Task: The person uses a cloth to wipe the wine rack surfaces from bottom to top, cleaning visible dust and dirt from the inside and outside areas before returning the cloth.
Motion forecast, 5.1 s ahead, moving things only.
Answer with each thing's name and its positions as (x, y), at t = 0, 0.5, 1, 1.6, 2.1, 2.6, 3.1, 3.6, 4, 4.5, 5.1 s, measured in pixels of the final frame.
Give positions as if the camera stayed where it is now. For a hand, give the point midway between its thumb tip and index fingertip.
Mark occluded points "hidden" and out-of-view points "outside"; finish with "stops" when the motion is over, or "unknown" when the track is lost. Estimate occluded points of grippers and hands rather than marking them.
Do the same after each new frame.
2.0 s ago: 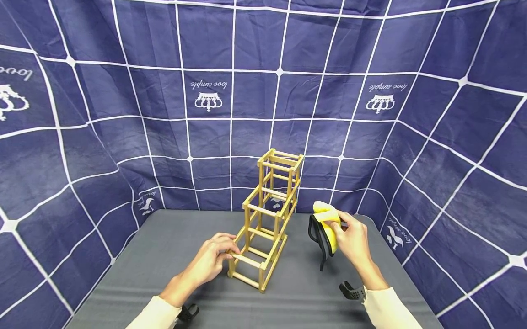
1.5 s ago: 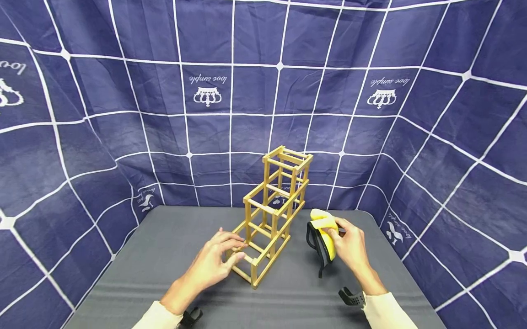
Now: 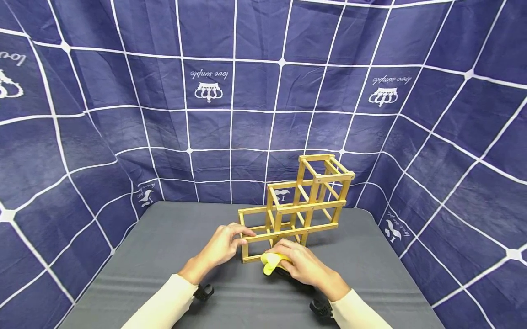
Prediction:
yellow and black cloth: (277, 265) (248, 272) (248, 275) (275, 267) (311, 261) (253, 267) (248, 251) (248, 257) (255, 253) (283, 248) (281, 247)
right hand: (268, 263) (239, 274) (240, 279) (268, 267) (305, 260) (250, 266) (245, 257) (245, 260) (253, 258) (280, 256) (277, 253)

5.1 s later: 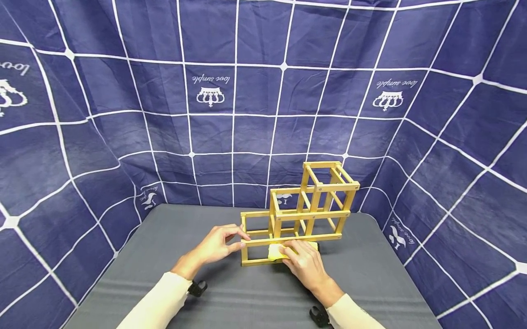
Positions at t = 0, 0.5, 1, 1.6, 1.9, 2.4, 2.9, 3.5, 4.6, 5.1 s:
yellow and black cloth: (282, 252) (304, 252) (309, 258) (307, 252) (302, 253) (275, 248) (251, 247) (307, 243) (349, 242) (333, 247)
right hand: (278, 258) (301, 259) (308, 264) (305, 257) (300, 259) (270, 255) (246, 254) (302, 249) (349, 249) (331, 256)

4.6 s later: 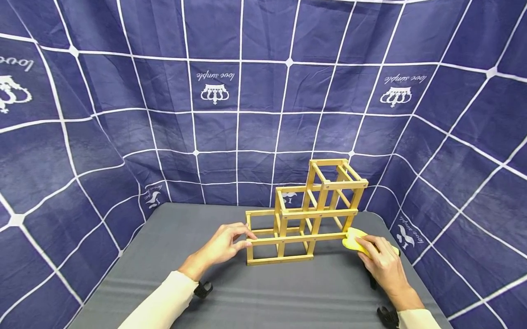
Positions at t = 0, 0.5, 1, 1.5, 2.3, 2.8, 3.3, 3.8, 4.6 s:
yellow and black cloth: (357, 241) (341, 247) (292, 233) (290, 241) (313, 237) (324, 236) (326, 232) (351, 252) (351, 259)
right hand: (357, 248) (339, 256) (283, 240) (282, 248) (309, 244) (321, 242) (322, 235) (357, 241) (356, 241)

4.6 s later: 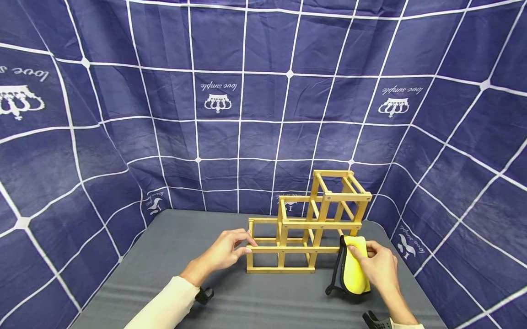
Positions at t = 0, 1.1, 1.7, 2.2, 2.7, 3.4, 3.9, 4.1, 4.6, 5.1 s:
yellow and black cloth: (351, 267) (340, 246) (286, 245) (309, 244) (351, 240) (356, 239) (328, 227) (325, 228) (326, 225) (369, 228)
right hand: (356, 249) (349, 231) (290, 231) (315, 230) (359, 228) (368, 227) (336, 206) (328, 210) (331, 205) (380, 210)

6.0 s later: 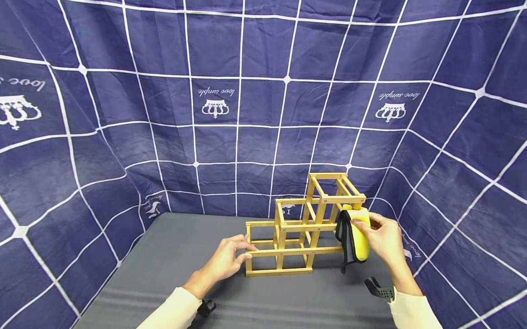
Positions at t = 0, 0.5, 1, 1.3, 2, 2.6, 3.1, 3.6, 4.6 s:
wooden wine rack: (305, 227) (305, 226) (304, 226) (304, 225) (305, 225) (306, 225) (306, 225) (304, 226) (294, 224)
yellow and black cloth: (353, 235) (363, 219) (350, 200) (339, 198) (356, 201) (371, 234) (369, 249) (366, 257) (350, 261)
left hand: (250, 258) (250, 258) (250, 258) (250, 258) (252, 258) (264, 241) (288, 228) (268, 221) (315, 249)
right hand: (358, 219) (373, 207) (352, 199) (334, 198) (363, 196) (379, 224) (377, 239) (373, 245) (358, 249)

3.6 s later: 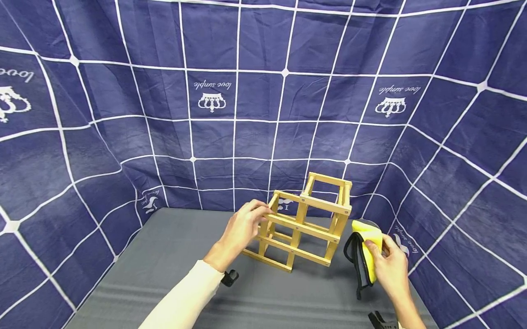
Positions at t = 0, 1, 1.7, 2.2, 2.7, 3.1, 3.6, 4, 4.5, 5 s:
wooden wine rack: (301, 222) (291, 220) (293, 223) (290, 226) (282, 225) (280, 224) (281, 224) (281, 223) (283, 219) (282, 218)
yellow and black cloth: (363, 253) (347, 257) (348, 262) (343, 265) (329, 267) (306, 275) (290, 267) (279, 269) (295, 259) (294, 255)
left hand: (265, 217) (312, 246) (303, 252) (282, 249) (260, 242) (256, 239) (258, 238) (260, 240) (275, 241) (277, 240)
right hand: (370, 241) (355, 245) (354, 250) (347, 253) (330, 255) (306, 262) (284, 275) (274, 272) (288, 266) (287, 262)

